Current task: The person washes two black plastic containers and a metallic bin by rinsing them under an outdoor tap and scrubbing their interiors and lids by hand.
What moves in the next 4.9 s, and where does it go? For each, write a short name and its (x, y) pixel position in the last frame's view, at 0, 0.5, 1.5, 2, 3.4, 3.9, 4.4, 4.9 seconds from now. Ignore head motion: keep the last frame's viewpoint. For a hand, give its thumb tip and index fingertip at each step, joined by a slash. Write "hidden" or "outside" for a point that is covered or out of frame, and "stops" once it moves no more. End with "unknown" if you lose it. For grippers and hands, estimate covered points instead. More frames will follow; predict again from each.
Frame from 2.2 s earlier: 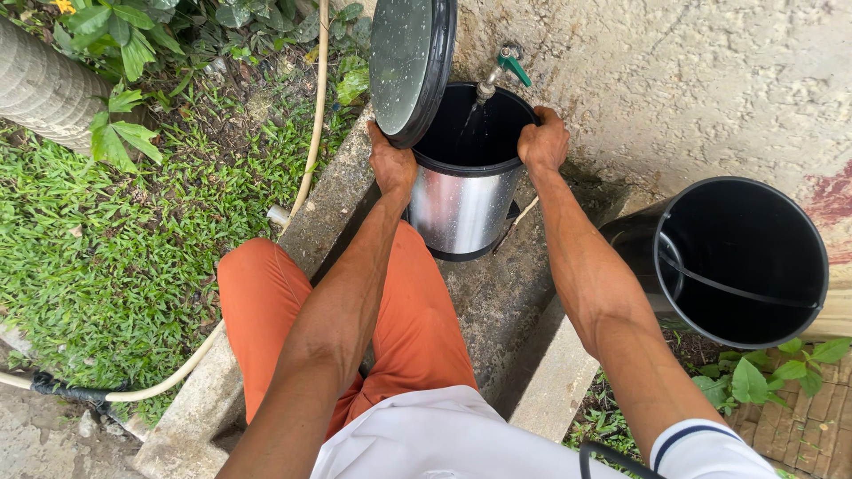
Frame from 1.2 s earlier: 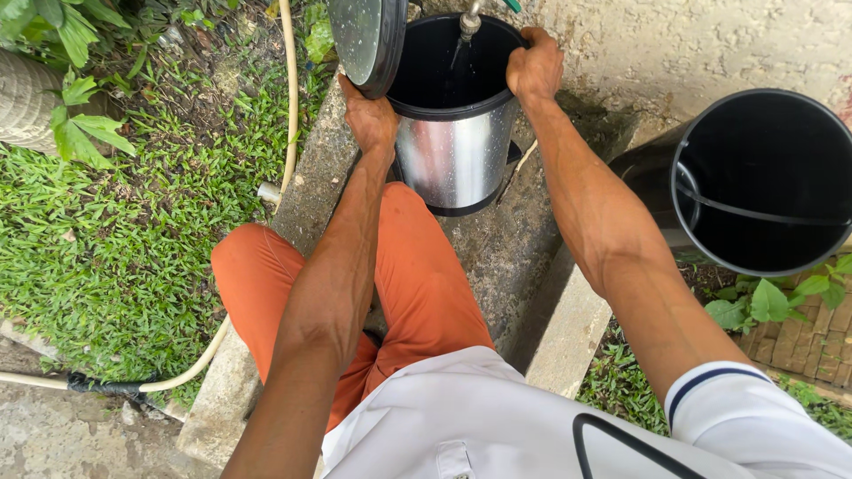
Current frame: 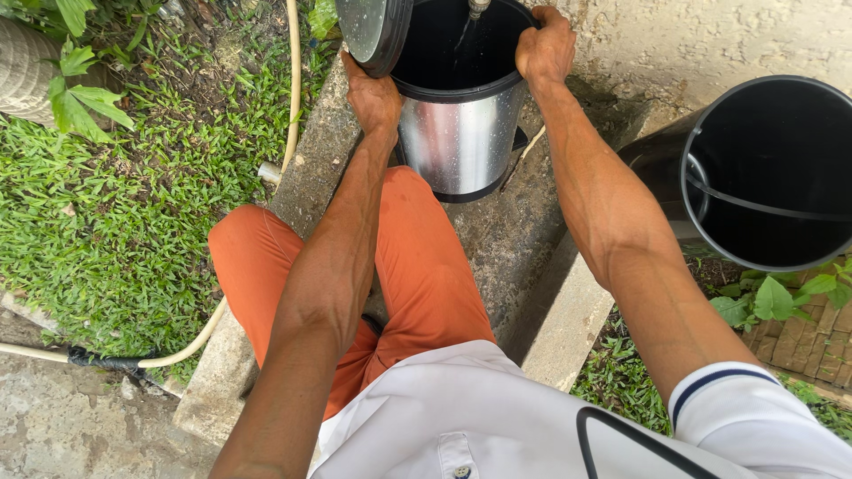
metallic pedal bin with hinged lid: (457, 101) (456, 102) (457, 103) (456, 107) (467, 137) (372, 91) (315, 81) (352, 82)
left hand: (380, 61)/(341, 48) (376, 63)/(341, 52) (375, 64)/(341, 49) (373, 68)/(337, 59) (355, 98)/(338, 88) (234, 28)/outside (172, 83)/(146, 55) (266, 107)/(227, 74)
right hand: (534, 40)/(539, 12) (531, 37)/(537, 11) (534, 37)/outside (512, 1)/outside (539, 41)/(540, 33) (460, 100)/(483, 49) (426, 73)/(433, 9) (415, 97)/(396, 60)

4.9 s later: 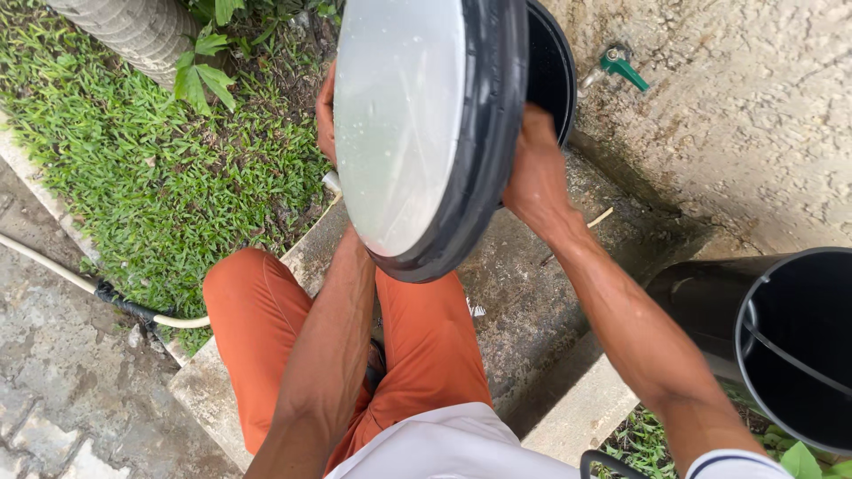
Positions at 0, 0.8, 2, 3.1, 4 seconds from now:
metallic pedal bin with hinged lid: (459, 100) (493, 83) (439, 99) (512, 200) (520, 186)
green tap handle: (623, 71) (623, 71) (623, 71) (593, 37) (588, 47)
left hand: (379, 97)/(355, 59) (418, 40)/(393, 5) outside (436, 78)/(431, 109) (452, 76)/(445, 96)
right hand: (507, 130)/(506, 93) (435, 158)/(438, 148) (504, 152)/(530, 121) (597, 51)/(599, 58) (588, 63)/(594, 63)

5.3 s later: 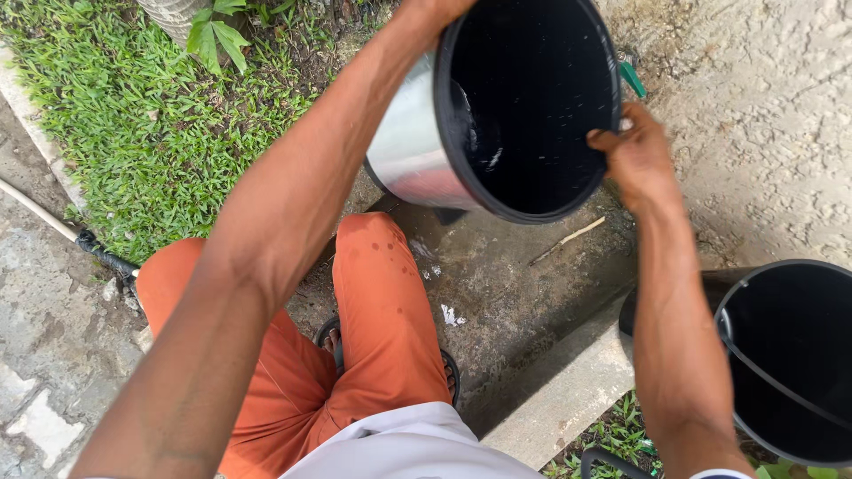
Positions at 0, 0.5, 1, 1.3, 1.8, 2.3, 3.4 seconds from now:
metallic pedal bin with hinged lid: (490, 113) (419, 118) (406, 128) (412, 108) (402, 91) (442, 105) (447, 97)
right hand: (589, 134)/(599, 111) (474, 181)/(484, 168) (464, 193)/(461, 186) (449, 190)/(434, 184) (501, 172)/(462, 200) (481, 137)/(480, 138) (459, 177)/(451, 165)

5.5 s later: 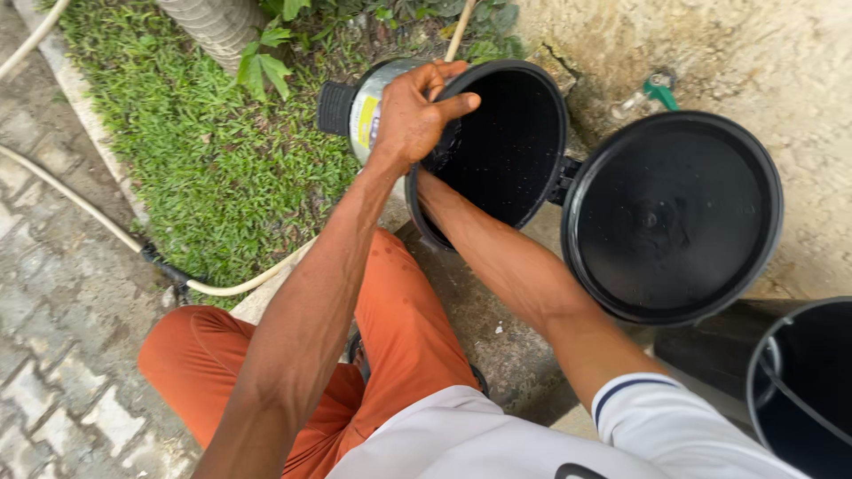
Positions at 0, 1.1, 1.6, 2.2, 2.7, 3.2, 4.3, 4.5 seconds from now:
metallic pedal bin with hinged lid: (459, 140) (480, 145) (476, 140) (470, 122) (467, 120) (474, 122) stops
left hand: (472, 100)/(437, 104) (495, 91)/(462, 96) (474, 102)/(448, 101) (459, 68)/(426, 79) (467, 79)/(435, 82) (452, 76)/(422, 78) (463, 65)/(429, 75) (463, 71)/(433, 78)
right hand: (416, 104)/(399, 99) (466, 219)/(467, 217) (433, 139)/(432, 127) (478, 168)/(481, 156) (383, 106)/(393, 90) (418, 124)/(429, 115) (479, 128)/(477, 123) (449, 106)/(438, 87)

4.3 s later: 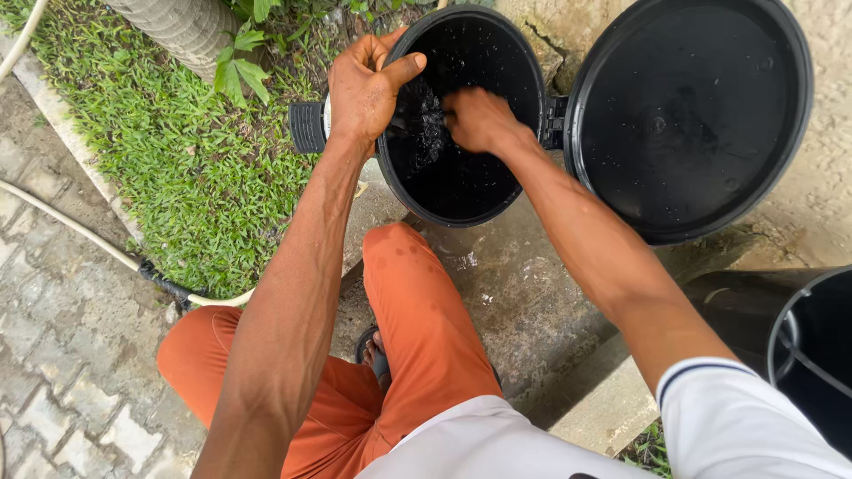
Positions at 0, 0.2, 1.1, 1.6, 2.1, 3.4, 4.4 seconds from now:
left hand: (420, 62)/(385, 78) (421, 69)/(390, 81) (437, 63)/(400, 74) (436, 73)/(399, 82) (437, 47)/(394, 76) (404, 62)/(371, 76) (424, 77)/(389, 91)
right hand: (450, 123)/(448, 118) (418, 102)/(405, 84) (456, 196)/(453, 180) (426, 105)/(417, 93) (502, 34)/(484, 32) (478, 146)/(473, 136) (412, 99)/(411, 86)

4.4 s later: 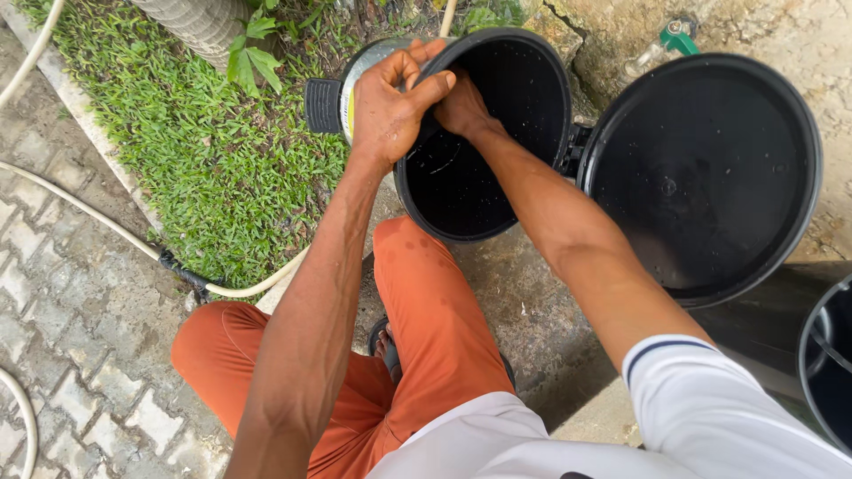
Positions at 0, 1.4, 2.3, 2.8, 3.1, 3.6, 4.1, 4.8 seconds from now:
metallic pedal bin with hinged lid: (461, 128) (461, 117) (479, 119) (462, 115) (464, 122) (470, 111) (463, 115) (455, 117)
left hand: (445, 80)/(409, 96) (448, 61)/(414, 80) (440, 49)/(409, 84) (419, 50)/(394, 86) (437, 62)/(407, 94) (439, 38)/(417, 74) (415, 47)/(394, 83) (411, 51)/(389, 84)
right hand: (434, 97)/(433, 83) (388, 137)/(382, 138) (494, 187)/(492, 167) (436, 94)/(438, 96) (405, 129)/(403, 132) (426, 173)/(419, 178) (477, 108)/(463, 99) (460, 96)/(455, 82)

